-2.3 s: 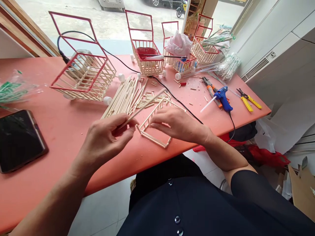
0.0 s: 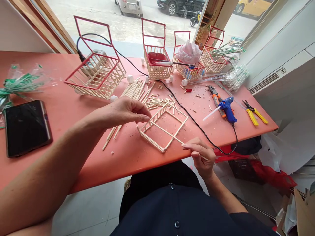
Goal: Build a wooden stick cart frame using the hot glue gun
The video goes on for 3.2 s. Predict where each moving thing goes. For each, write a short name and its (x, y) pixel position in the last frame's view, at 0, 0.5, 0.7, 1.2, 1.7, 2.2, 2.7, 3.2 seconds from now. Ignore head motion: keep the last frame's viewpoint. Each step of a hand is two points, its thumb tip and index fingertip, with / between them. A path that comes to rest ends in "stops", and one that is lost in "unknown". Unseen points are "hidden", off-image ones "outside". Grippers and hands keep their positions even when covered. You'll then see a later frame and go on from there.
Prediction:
left hand: (149, 119)/(149, 120) (153, 121)/(149, 123) stops
right hand: (192, 153)/(183, 145) (188, 149)/(181, 144) (189, 149)/(182, 140) (190, 149)/(184, 141) (190, 149)/(183, 143) (190, 149)/(182, 142) (188, 148)/(180, 142) (188, 151)/(181, 142)

